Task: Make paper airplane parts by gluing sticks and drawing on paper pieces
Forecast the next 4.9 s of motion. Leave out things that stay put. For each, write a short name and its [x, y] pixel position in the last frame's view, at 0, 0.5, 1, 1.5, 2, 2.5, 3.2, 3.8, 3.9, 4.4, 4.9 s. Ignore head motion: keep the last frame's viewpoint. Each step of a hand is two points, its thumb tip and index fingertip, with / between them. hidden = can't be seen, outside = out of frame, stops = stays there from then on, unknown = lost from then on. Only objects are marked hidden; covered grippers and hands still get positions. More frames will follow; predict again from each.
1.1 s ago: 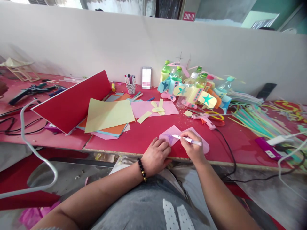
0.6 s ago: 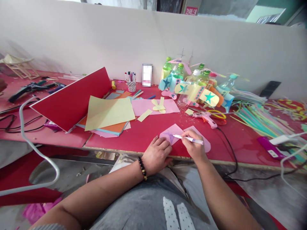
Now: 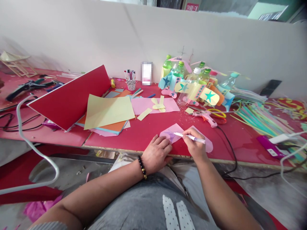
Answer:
pink paper wing with purple star: [172, 134] [172, 133] [172, 133] [172, 133] [171, 133] [172, 134] [170, 133] [167, 134] [167, 134] [166, 136] [164, 134]
left hand: [172, 159]/[172, 148] [172, 159]/[172, 149] [171, 159]/[172, 149] [172, 158]/[172, 149] [172, 159]/[172, 149] [171, 159]/[172, 149] [173, 158]/[173, 145] [173, 158]/[174, 144] [174, 161]/[176, 144] [164, 153]/[168, 137] [159, 144]/[162, 139]
right hand: [185, 135]/[184, 138] [184, 135]/[183, 138] [184, 136]/[184, 138] [184, 135]/[184, 139] [182, 135]/[181, 137] [182, 134]/[181, 137] [185, 130]/[183, 129] stops

